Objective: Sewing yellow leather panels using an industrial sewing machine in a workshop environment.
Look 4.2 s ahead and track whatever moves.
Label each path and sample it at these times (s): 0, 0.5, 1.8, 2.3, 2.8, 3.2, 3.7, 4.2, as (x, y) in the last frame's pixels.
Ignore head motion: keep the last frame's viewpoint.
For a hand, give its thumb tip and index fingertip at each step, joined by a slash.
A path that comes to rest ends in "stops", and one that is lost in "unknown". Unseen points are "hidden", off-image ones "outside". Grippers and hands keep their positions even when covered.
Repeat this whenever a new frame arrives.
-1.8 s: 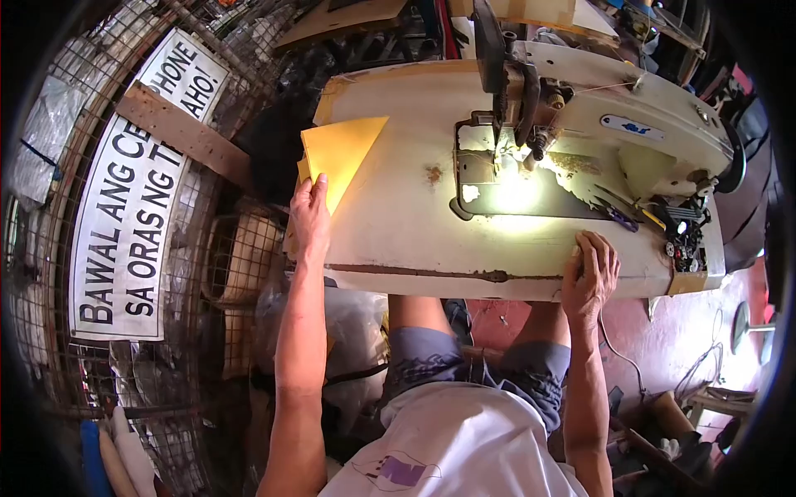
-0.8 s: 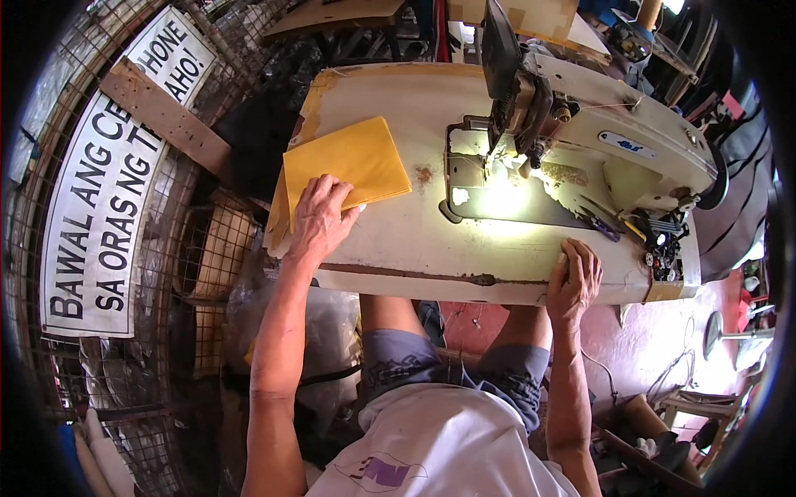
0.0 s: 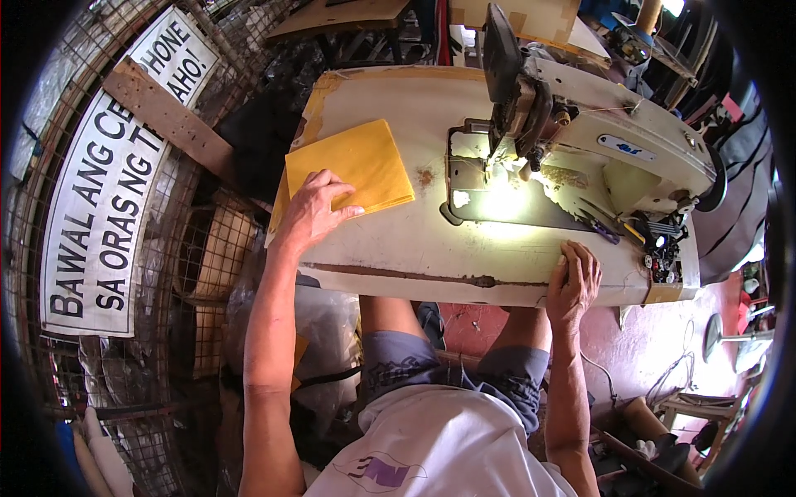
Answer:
yellow leather panel: hidden (346, 156) (452, 244) (487, 259) stops
left hand: (360, 212)/(350, 191) (376, 192)/(366, 174) (500, 281)/(492, 276) (475, 206)/(479, 197) (473, 200)/(479, 187) (466, 204)/(476, 200) (460, 210)/(476, 202) (452, 217)/(469, 206)
right hand: (568, 260)/(569, 245) (566, 261)/(568, 245) (509, 210)/(502, 220) (517, 227)/(515, 214) (519, 218)/(517, 206) (521, 229)/(514, 214) (523, 242)/(511, 218) (525, 232)/(497, 212)

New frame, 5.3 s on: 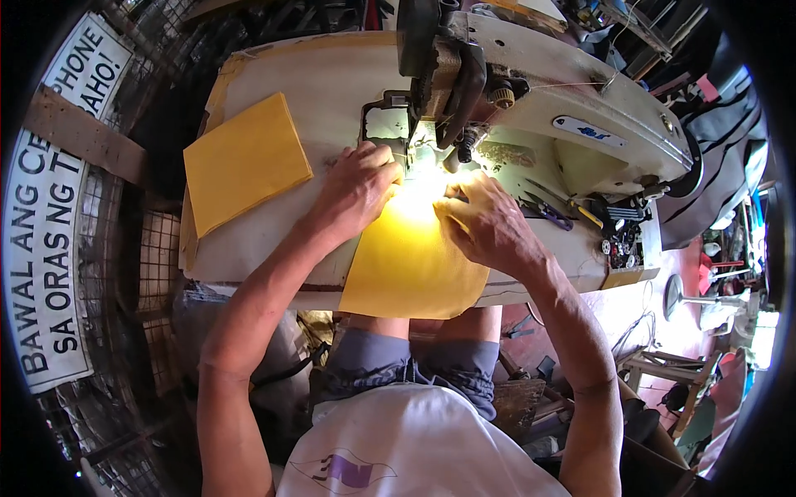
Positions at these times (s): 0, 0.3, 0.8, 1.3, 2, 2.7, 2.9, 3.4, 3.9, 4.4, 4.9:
stack of yellow leather panels: (246, 162) (246, 162) (246, 162) (246, 162) (246, 162) (246, 162) (246, 162) (246, 162) (244, 127) stops
yellow leather panel: (413, 258) (411, 260) (411, 253) (405, 255) (400, 258) (353, 250) (353, 253) (352, 247) (350, 245) stops
left hand: (397, 187)/(395, 182) (401, 188)/(396, 182) (399, 172)/(398, 167) (399, 176)/(399, 171) (389, 194)/(388, 190) (410, 231)/(416, 205) (404, 232)/(412, 207) (386, 223)/(397, 194) (260, 161)/(262, 132) (396, 217)/(409, 197) (326, 177)/(327, 149)
right hand: (452, 223)/(445, 209) (432, 203)/(444, 194) (439, 197)/(443, 194) (440, 198)/(447, 195) (452, 219)/(427, 200) (423, 264)/(425, 248) (420, 267)/(423, 240) (417, 262)/(420, 236) (417, 260)/(422, 226) (410, 255)/(412, 220) (417, 257)/(420, 218)

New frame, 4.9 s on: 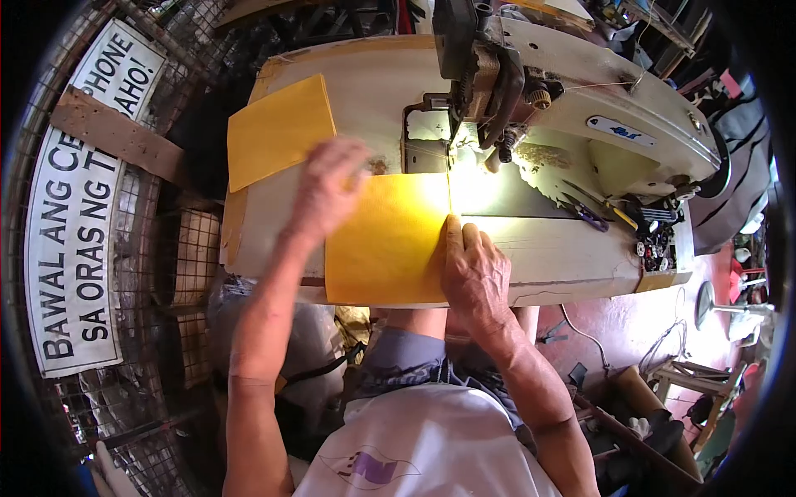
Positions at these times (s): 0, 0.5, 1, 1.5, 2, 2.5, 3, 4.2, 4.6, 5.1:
stack of yellow leather panels: (280, 132) (282, 117) (318, 146) (312, 147) (312, 147) (303, 129) (291, 130) stops
yellow leather panel: (387, 239) (359, 249) (343, 255) (349, 243) (354, 240) (365, 242) (387, 252) stops
left hand: (365, 178)/(366, 150) (274, 140)/(276, 124) (302, 105)/(308, 91) (295, 239)/(262, 209) (310, 242)/(261, 208) (281, 184)/(274, 166) (434, 239)/(447, 211) (435, 236)/(450, 207) stops
right hand: (455, 256)/(458, 217) (429, 258)/(422, 220) (415, 263)/(409, 221) (418, 227)/(402, 192) (424, 222)/(404, 187) (434, 241)/(423, 205) (457, 270)/(459, 231) (453, 275)/(456, 232) stops

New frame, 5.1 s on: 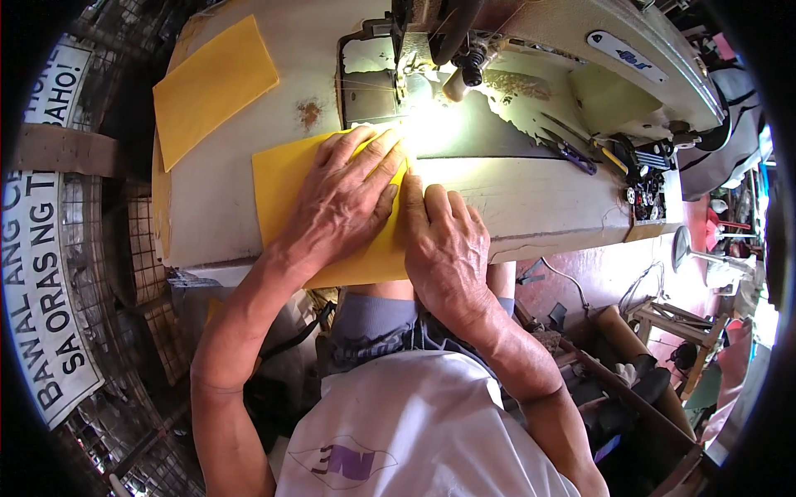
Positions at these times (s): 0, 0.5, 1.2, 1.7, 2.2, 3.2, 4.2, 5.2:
yellow leather panel: (332, 209) (328, 187) (328, 179) (329, 180) (329, 176) stops
left hand: (390, 182)/(403, 146) (385, 154)/(395, 122) (388, 147)/(396, 118) (384, 148)/(391, 114) (387, 146)/(397, 113) (394, 160)/(398, 136) (389, 170)/(408, 152) (382, 171)/(400, 140)
right hand: (413, 230)/(418, 179) (411, 203)/(415, 154) (411, 196)/(413, 148) (411, 193)/(413, 145) (414, 192)/(413, 143) (425, 195)/(435, 184) (415, 219)/(423, 197) (414, 239)/(423, 187)

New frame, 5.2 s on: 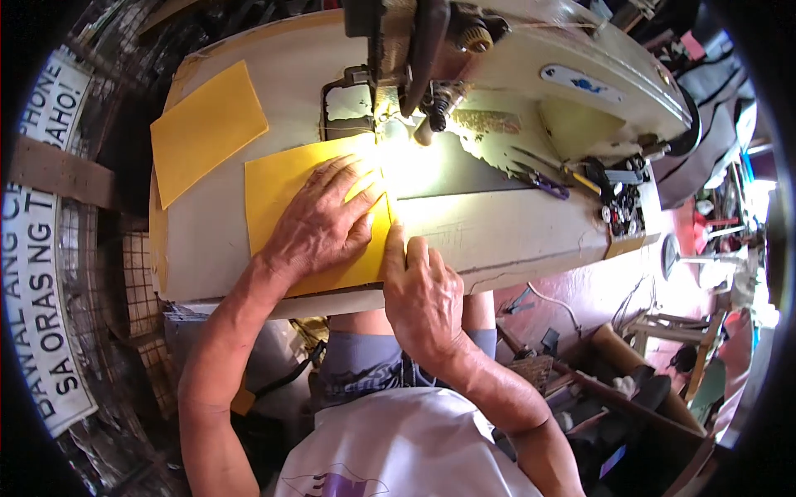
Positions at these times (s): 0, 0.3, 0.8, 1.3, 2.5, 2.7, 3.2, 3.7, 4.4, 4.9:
yellow leather panel: (317, 215) (321, 218) (316, 202) (316, 186) (315, 161) stops
left hand: (364, 212)/(380, 183) (369, 214)/(385, 176) (363, 200)/(377, 167) (367, 196)/(377, 165) (369, 201)/(381, 170) (369, 198)/(380, 171) (372, 199)/(383, 176) (373, 207)/(386, 183) (370, 215)/(385, 197) (367, 211)/(386, 189)
right hand: (398, 275)/(403, 226) (406, 275)/(409, 223) (395, 261)/(399, 214) (396, 243)/(398, 207) (397, 220)/(414, 189) (396, 217)/(414, 195) (399, 232)/(402, 206) (393, 237)/(398, 216) (421, 255)/(403, 214) (425, 261)/(403, 214)

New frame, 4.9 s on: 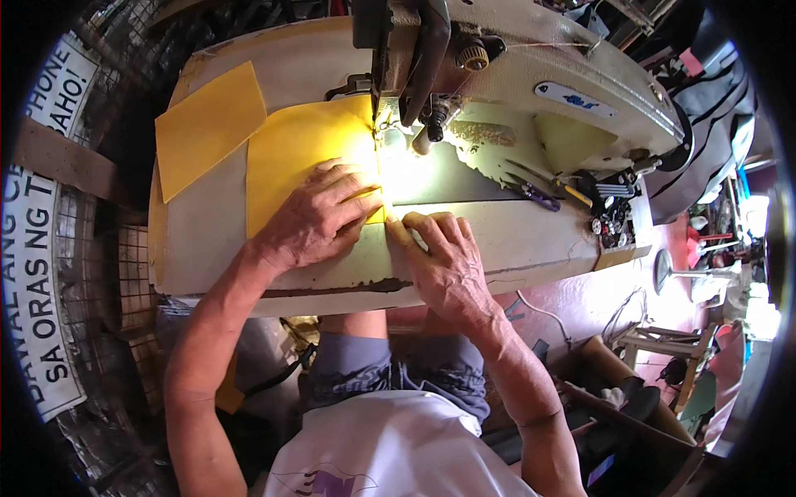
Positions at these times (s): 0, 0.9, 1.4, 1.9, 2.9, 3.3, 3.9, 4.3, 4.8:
yellow leather panel: (315, 164) (311, 142) (314, 119) (316, 110) (341, 114) (296, 126) (291, 161) stops
purple-handled thread snips: (535, 194) (535, 194) (535, 194) (534, 197) (532, 201) (555, 209) (394, 232) (345, 239) (335, 231)
left hand: (362, 217)/(381, 197) (351, 200)/(374, 180) (345, 175)/(362, 156) (349, 166)/(365, 152) (361, 45)/(372, 37) (287, 172)/(289, 166) (317, 240)/(313, 226) (317, 231)/(307, 233) (319, 232)/(312, 231)
right hand: (416, 268)/(397, 221) (403, 230)/(391, 201) (402, 209)/(389, 173) (501, 221)/(505, 192) (552, 217)/(548, 195) (559, 224)/(563, 200) (403, 239)/(414, 227) (354, 248)/(365, 238) (349, 249)/(356, 237)

